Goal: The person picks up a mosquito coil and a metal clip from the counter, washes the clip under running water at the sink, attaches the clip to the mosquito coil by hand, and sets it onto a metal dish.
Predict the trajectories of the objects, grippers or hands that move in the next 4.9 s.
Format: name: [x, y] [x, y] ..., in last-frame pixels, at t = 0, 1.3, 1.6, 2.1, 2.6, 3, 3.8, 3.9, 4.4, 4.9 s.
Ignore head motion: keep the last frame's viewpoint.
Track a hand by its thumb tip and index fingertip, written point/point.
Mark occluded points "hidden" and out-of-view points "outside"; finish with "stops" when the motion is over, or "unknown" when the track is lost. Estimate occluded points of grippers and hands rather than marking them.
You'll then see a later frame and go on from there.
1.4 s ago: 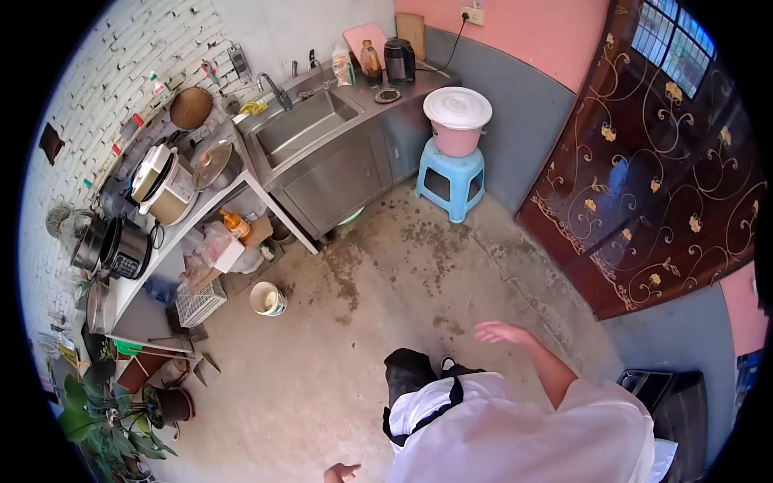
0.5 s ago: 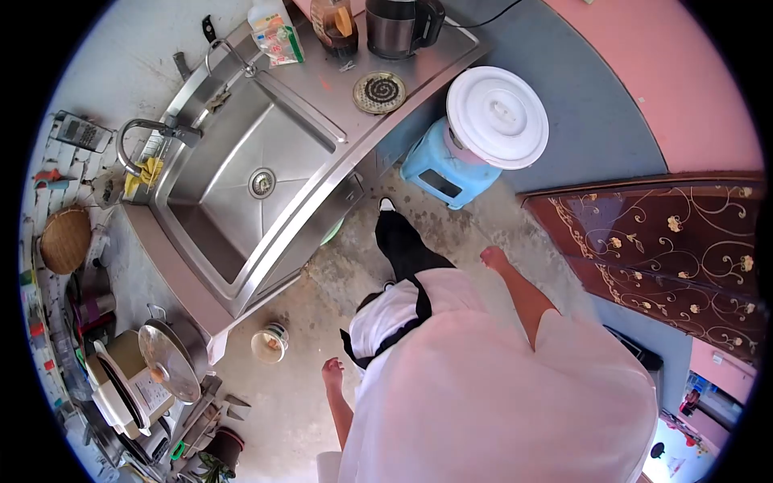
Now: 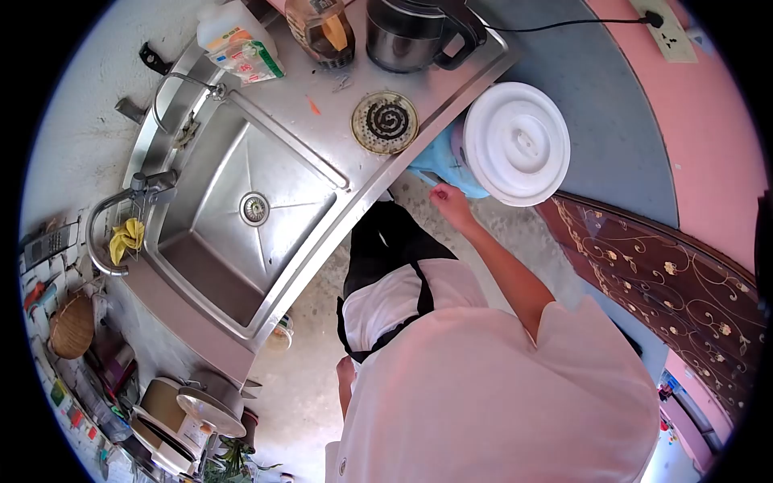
black spiral mosquito coil: [386, 120] [385, 121] [383, 120] [326, 160] [277, 202] [267, 224] [230, 236] stops
small metal clip: [342, 83] [342, 83] [342, 83] [342, 83] [342, 83] [333, 89] [226, 202] [222, 207] [225, 207] [228, 203]
left hand: [349, 355]/[355, 354] [321, 328]/[326, 324] [314, 322]/[318, 317] [298, 201]/[310, 196] [270, 226]/[281, 225] [258, 251]/[266, 249] [220, 269]/[228, 264] [218, 269]/[225, 264] [221, 271]/[228, 262] [225, 269]/[234, 260]
right hand: [430, 196]/[431, 196] [403, 119]/[410, 118] [396, 117]/[400, 121] [353, 157]/[356, 161] [350, 98]/[350, 84] [341, 95]/[335, 82] [233, 227]/[235, 210] [228, 231]/[231, 214] [227, 232]/[233, 215] [229, 224]/[237, 210]

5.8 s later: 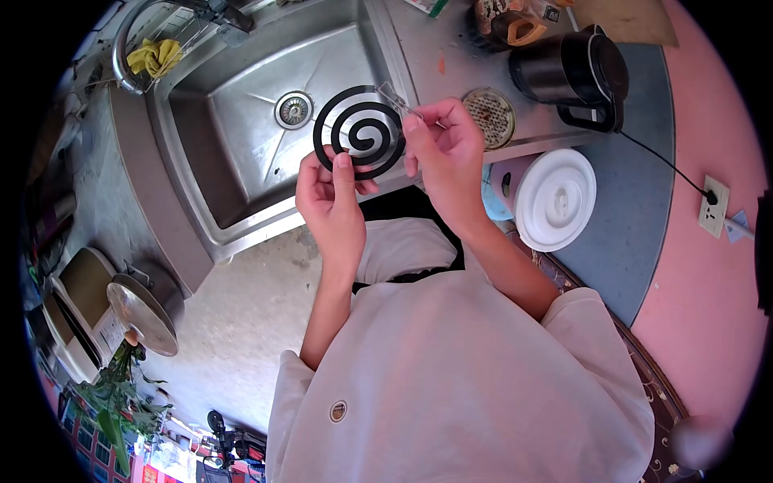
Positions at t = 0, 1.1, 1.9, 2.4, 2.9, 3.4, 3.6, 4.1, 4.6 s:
black spiral mosquito coil: [361, 134] [330, 145] [321, 144] [322, 143] [323, 145] [324, 146] [324, 146] [326, 157] [332, 155]
small metal clip: [394, 98] [351, 109] [337, 112] [342, 107] [342, 108] [345, 110] [346, 113] [351, 118] [354, 122]
left hand: [341, 152]/[347, 149] [314, 166]/[321, 161] [304, 163]/[313, 160] [304, 161]/[313, 158] unknown
right hand: [405, 119]/[414, 119] [367, 123]/[376, 130] [358, 118]/[362, 128] [363, 116]/[367, 125] [362, 114]/[368, 125] [365, 118]/[370, 128] [367, 120]/[372, 130] [367, 131]/[375, 132] [370, 140]/[379, 132]

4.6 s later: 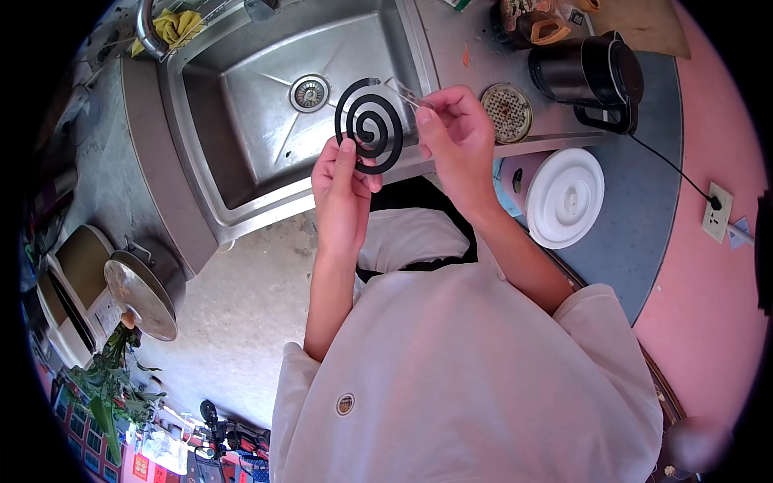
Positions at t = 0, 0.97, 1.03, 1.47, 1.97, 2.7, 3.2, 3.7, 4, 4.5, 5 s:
black spiral mosquito coil: [370, 127] [361, 131] [358, 131] [356, 133] [348, 135] [338, 138] [312, 144] [290, 150] [234, 205] [222, 248] [237, 281]
small metal clip: [403, 92] [399, 90] [398, 89] [390, 96] [389, 95] [386, 78] [385, 83] [373, 85] [264, 25] [238, 34] [200, 70]
chrome faucet lever: [263, 6] [263, 6] [263, 6] [263, 6] [263, 6] [263, 6] [263, 6] [263, 6] [263, 6] [244, 10] [216, 20]
left hand: [342, 139]/[358, 145] [337, 146]/[349, 143] [333, 146]/[344, 143] [329, 148]/[342, 146] unknown
right hand: [417, 111]/[424, 106] [420, 106]/[419, 106] [420, 105]/[418, 104] [420, 105]/[414, 108] [416, 105]/[409, 106] [408, 91]/[409, 88] [406, 93]/[405, 94] [386, 86]/[385, 89] [281, 16]/[285, 11] [248, 31]/[250, 23] [204, 64]/[211, 57]

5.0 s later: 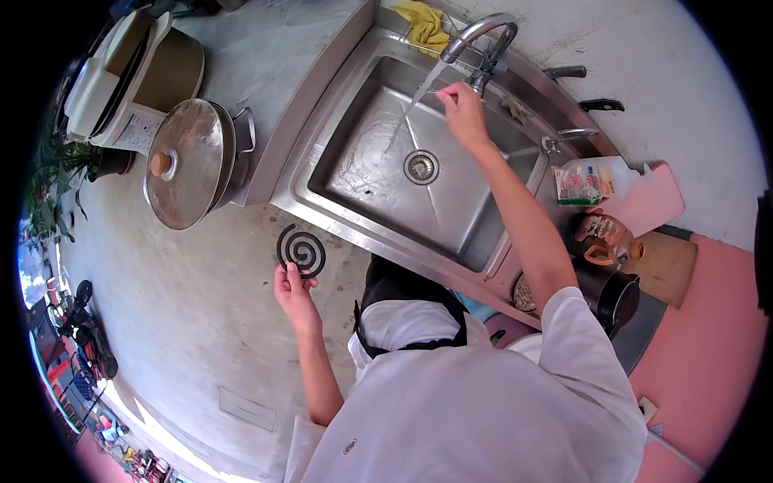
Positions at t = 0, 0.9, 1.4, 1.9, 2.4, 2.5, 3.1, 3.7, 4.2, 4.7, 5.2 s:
black spiral mosquito coil: [302, 252] [305, 251] [305, 263] [330, 235] [289, 194] [286, 189] [305, 163] [285, 245] [294, 239] [290, 238] [278, 247]
small metal clip: [431, 93] [449, 101] [460, 202] [456, 206] [456, 219] [456, 217] [452, 207] [447, 220] [443, 220] stops
left hand: [290, 263]/[299, 268] [293, 263]/[303, 266] [294, 275]/[304, 277] [307, 240]/[318, 241] [277, 191]/[291, 204] [272, 185]/[289, 197] [288, 162]/[307, 172] [271, 201]/[291, 227] [269, 209]/[319, 208] [264, 211]/[317, 206] [252, 217]/[311, 215]
right hand: [439, 95]/[445, 96] [458, 104]/[461, 102] [464, 185]/[466, 179] [469, 214]/[472, 207] [463, 222]/[461, 222] [462, 220]/[460, 222] [459, 215]/[457, 216] [454, 226]/[453, 227] [449, 224]/[448, 224] [449, 227]/[448, 228] [444, 229]/[443, 230]

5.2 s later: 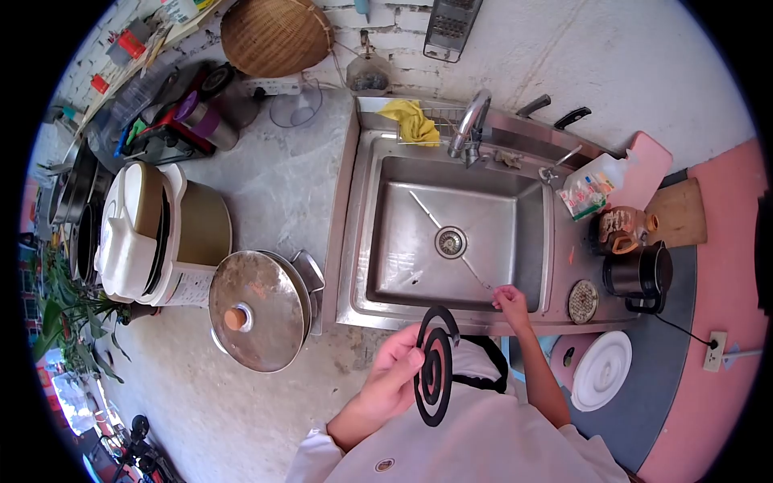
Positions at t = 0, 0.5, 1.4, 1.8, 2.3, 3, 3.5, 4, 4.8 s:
black spiral mosquito coil: [435, 366] [431, 373] [423, 362] [434, 361] [440, 357] [509, 307] [579, 358] [587, 364] [587, 362]
small metal clip: [489, 287] [488, 290] [485, 296] [486, 302] [485, 301] [498, 296] stops
left hand: [409, 355]/[445, 336] [405, 361]/[442, 343] [406, 354]/[429, 351] [416, 351]/[446, 341] [423, 346]/[450, 339] [511, 318]/[511, 313] [580, 343]/[572, 353] [587, 351]/[579, 360] [588, 347]/[577, 356]

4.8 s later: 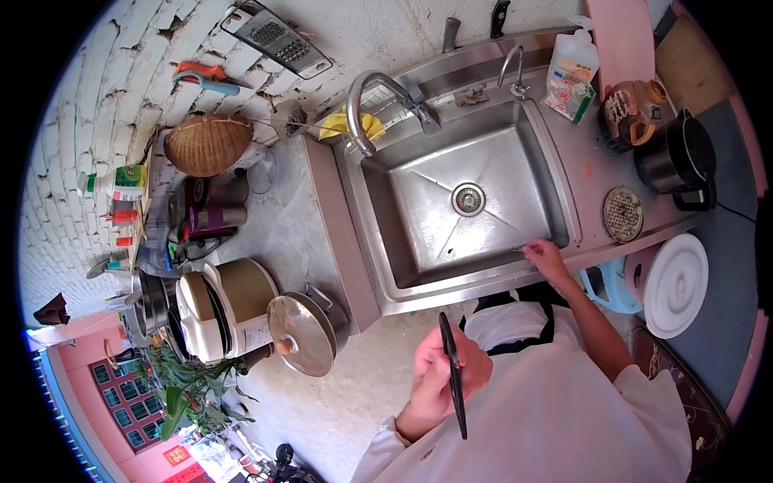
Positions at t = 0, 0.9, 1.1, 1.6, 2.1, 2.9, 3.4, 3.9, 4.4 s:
black spiral mosquito coil: [453, 373] [449, 383] [454, 385] [467, 389] [491, 295] [539, 282] [544, 246] [571, 288] [567, 313]
small metal clip: [517, 250] [516, 252] [517, 252] [518, 252] [572, 200] [593, 154] stops
left hand: [431, 362]/[457, 361] [430, 370]/[453, 368] [435, 372]/[456, 372] [447, 373]/[468, 373] [480, 295]/[489, 296] [529, 286]/[534, 296] [523, 260]/[531, 256] [534, 298]/[550, 290] [542, 309]/[557, 312]
right hand: [525, 249]/[528, 251] [525, 251]/[527, 252] [525, 252]/[527, 253] [526, 252]/[528, 253] [578, 208]/[584, 204] [597, 161]/[603, 158] [572, 261]/[566, 253] [590, 292]/[595, 283] [580, 332]/[588, 314]

